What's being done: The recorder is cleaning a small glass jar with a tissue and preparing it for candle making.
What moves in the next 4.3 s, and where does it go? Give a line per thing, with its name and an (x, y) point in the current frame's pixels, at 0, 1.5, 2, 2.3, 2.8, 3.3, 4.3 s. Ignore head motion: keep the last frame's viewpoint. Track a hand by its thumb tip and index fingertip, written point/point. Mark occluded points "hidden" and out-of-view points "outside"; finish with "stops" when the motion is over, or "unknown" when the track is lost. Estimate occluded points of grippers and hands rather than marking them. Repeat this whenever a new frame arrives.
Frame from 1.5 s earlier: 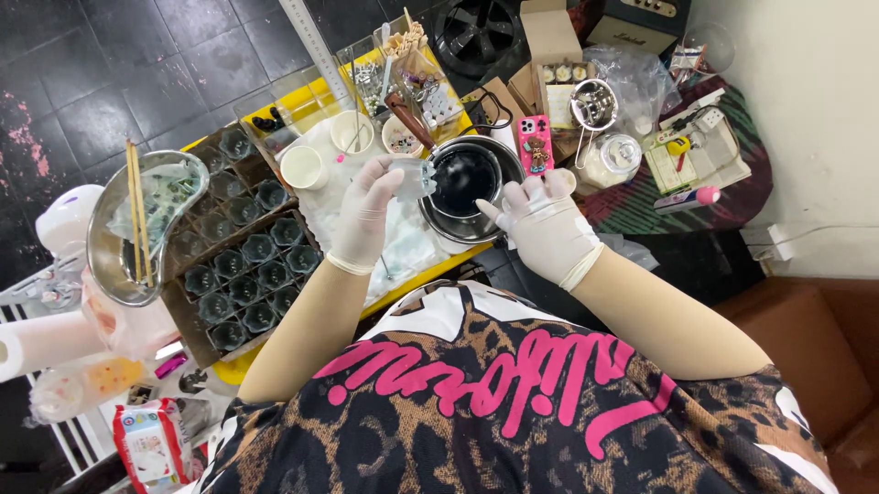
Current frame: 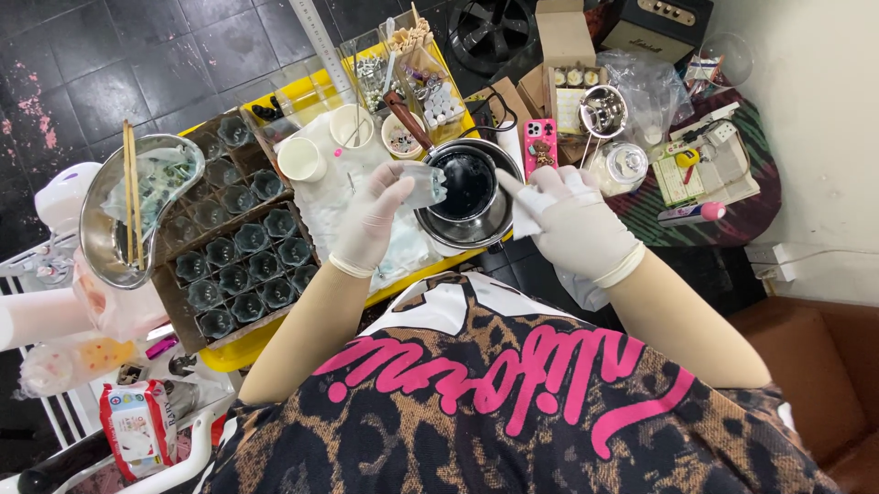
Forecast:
small hexagonal glass jar: (422, 187) (441, 197) (438, 190) (428, 187) stops
white tissue: (526, 217) (507, 215) (519, 220) (512, 210) (514, 213) stops
left hand: (409, 183)/(419, 168) (444, 220)/(435, 179) (441, 214)/(429, 176) (425, 203)/(418, 170) (422, 202)/(417, 171) (421, 201)/(418, 169) (407, 181)/(429, 170)
right hand: (543, 227)/(501, 174) (493, 236)/(492, 241) (507, 222)/(474, 191) (502, 205)/(478, 184) (515, 214)/(479, 193) (515, 210)/(480, 178) (487, 232)/(473, 190)

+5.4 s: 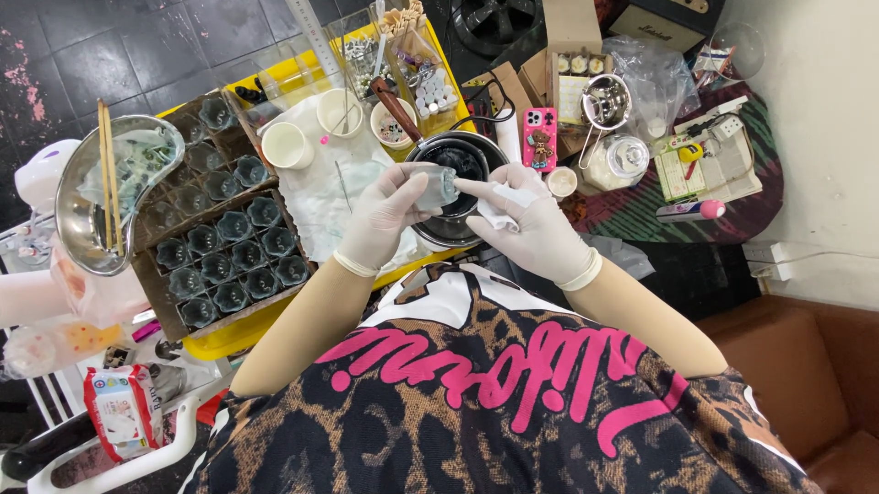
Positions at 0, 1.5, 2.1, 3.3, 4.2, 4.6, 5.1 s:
white tissue: (503, 209) (512, 204) (510, 196) (523, 202) (512, 204) (505, 209) (498, 209)
left hand: (418, 176)/(431, 168) (443, 210)/(440, 182) (447, 212)/(441, 184) (440, 200)/(426, 158) (446, 203)/(433, 163) (445, 200)/(429, 163) (443, 194)/(426, 164)
right hand: (474, 226)/(458, 186) (484, 215)/(473, 186) (485, 213)/(474, 188) (499, 209)/(482, 185) (502, 218)/(476, 189) (498, 217)/(469, 190) (492, 215)/(463, 190)

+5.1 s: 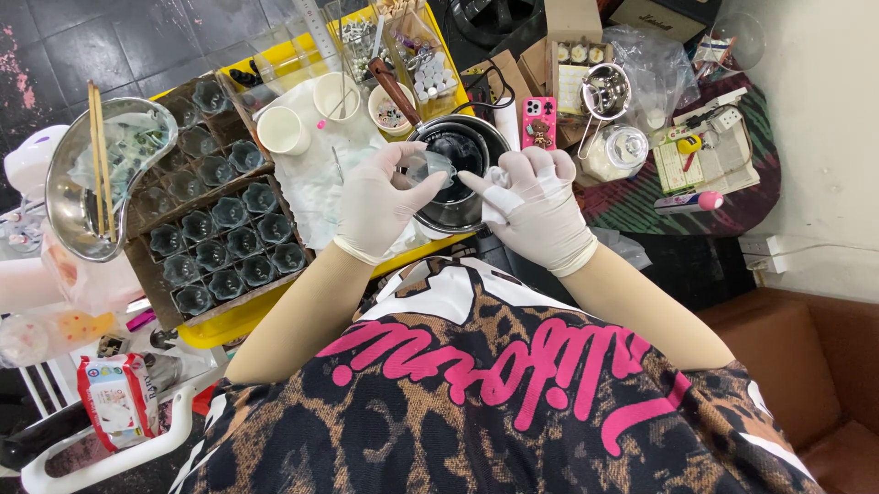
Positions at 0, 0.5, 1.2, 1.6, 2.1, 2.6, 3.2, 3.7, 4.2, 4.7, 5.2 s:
white tissue: (497, 198) (499, 196) (510, 195) (516, 187) (515, 184) (530, 179) (486, 192) (494, 200) (503, 196) (495, 195) (495, 193)
left hand: (441, 181)/(424, 150) (437, 180)/(423, 151) (428, 175)/(415, 152) (425, 173)/(412, 148) (422, 173)/(412, 149) (395, 154)/(429, 158) (428, 191)/(428, 154) (420, 182)/(420, 151) (401, 165)/(432, 164) (397, 157)/(422, 157) (406, 162)/(426, 166)
right hand: (491, 203)/(461, 177) (491, 208)/(463, 177) (505, 203)/(483, 186) (513, 197)/(488, 180) (514, 190)/(485, 170) (504, 193)/(485, 152) (474, 202)/(440, 167) (486, 200)/(456, 164) (482, 204)/(462, 161) (482, 194)/(455, 170) (483, 196)/(453, 162)

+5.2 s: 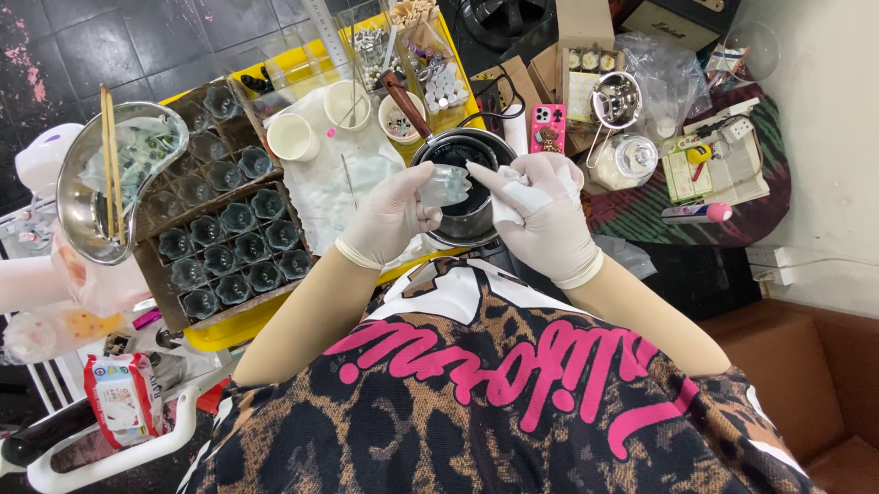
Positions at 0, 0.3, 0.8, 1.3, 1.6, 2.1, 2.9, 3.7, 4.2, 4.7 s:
small hexagonal glass jar: (444, 187) (433, 180) (426, 179) (426, 180) (427, 179) (423, 178) (422, 180) (420, 184) (456, 197) (443, 192)
white tissue: (514, 200) (538, 188) (522, 188) (532, 183) (520, 191) (528, 196) (521, 204) (538, 194) (516, 182) (472, 193)
left hand: (424, 168)/(443, 171) (411, 164)/(429, 166) (402, 163)/(416, 164) (402, 165)/(413, 165) (403, 162)/(418, 165) (398, 161)/(416, 165) (399, 161)/(416, 167) (395, 161)/(435, 174) (449, 223)/(446, 175) (448, 221)/(430, 178)
right hand: (501, 203)/(473, 169) (518, 203)/(499, 180) (515, 198)/(502, 189) (527, 197)/(509, 181) (529, 201)/(489, 166) (536, 201)/(507, 172) (535, 196)/(497, 163) (514, 205)/(498, 167) (517, 157)/(500, 148) (461, 213)/(463, 181)

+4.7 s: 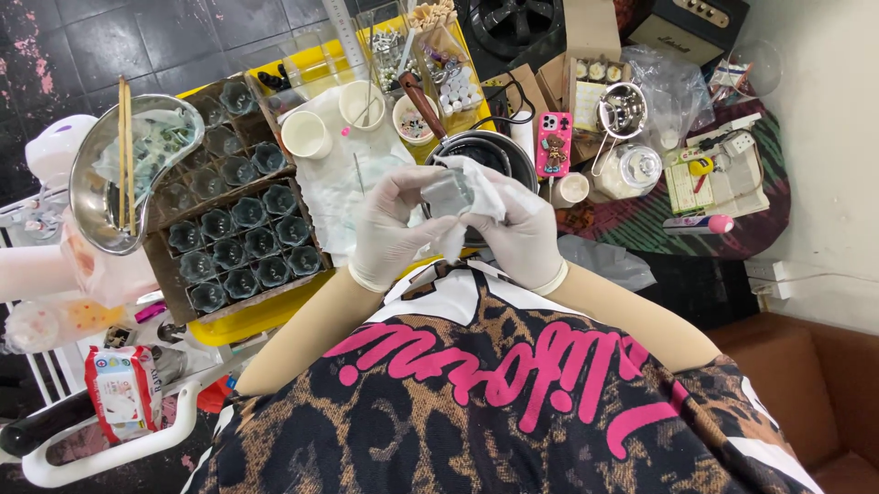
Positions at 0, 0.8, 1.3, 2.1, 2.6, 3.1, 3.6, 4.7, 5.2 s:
small hexagonal glass jar: (446, 195) (410, 217) (396, 243) (387, 230) (360, 240) (358, 239) (378, 249) (371, 244) (342, 227)
white tissue: (475, 196) (471, 167) (418, 256) (419, 214) (383, 220) (397, 220) (412, 238) (406, 226) (395, 279)
left hand: (451, 224)/(434, 180) (383, 221)/(408, 191) (388, 235)/(414, 210) (390, 274)/(367, 200) (374, 272)/(350, 216) (379, 268)/(357, 229) (390, 279)/(363, 230) (387, 268)/(362, 222) (359, 237)/(327, 202)
right hand: (464, 216)/(467, 184) (490, 177)/(471, 177) (432, 248)/(412, 230) (417, 229)/(402, 205) (355, 271)/(357, 211) (396, 206)/(381, 199) (373, 249)/(372, 227) (404, 215)/(395, 204) (395, 273)/(374, 214)

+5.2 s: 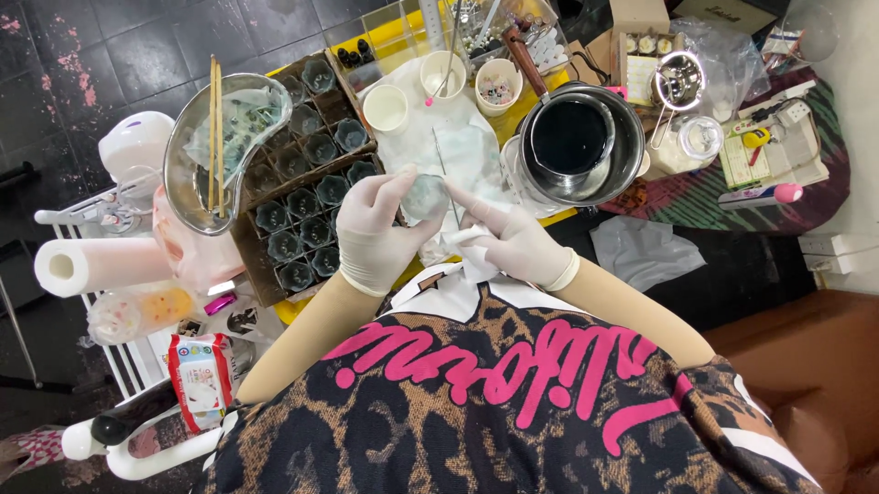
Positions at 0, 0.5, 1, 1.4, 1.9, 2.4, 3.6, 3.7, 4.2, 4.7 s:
small hexagonal glass jar: (423, 198) (431, 188) (427, 194) (434, 205) (441, 151) (509, 81) (519, 71) (518, 72) (518, 71) (496, 105)
white tissue: (470, 251) (449, 241) (449, 242) (469, 243) (594, 202) (611, 182) (641, 217) (643, 213) (657, 205) (622, 203)
left hand: (437, 209)/(412, 171) (443, 202)/(423, 161) (447, 213)/(425, 167) (455, 228)/(439, 179) (460, 171)/(446, 142) (516, 71)/(518, 69) (529, 55)/(527, 61) (529, 56)/(527, 63) (530, 59)/(529, 60) (503, 97)/(505, 95)
right hand: (469, 245)/(448, 186) (471, 233)/(453, 168) (484, 230)/(453, 188) (481, 236)/(451, 199) (600, 190)/(579, 158) (623, 184)/(593, 140) (618, 188)/(585, 167) (617, 184)/(587, 163) (652, 168)/(600, 166) (631, 195)/(609, 157)

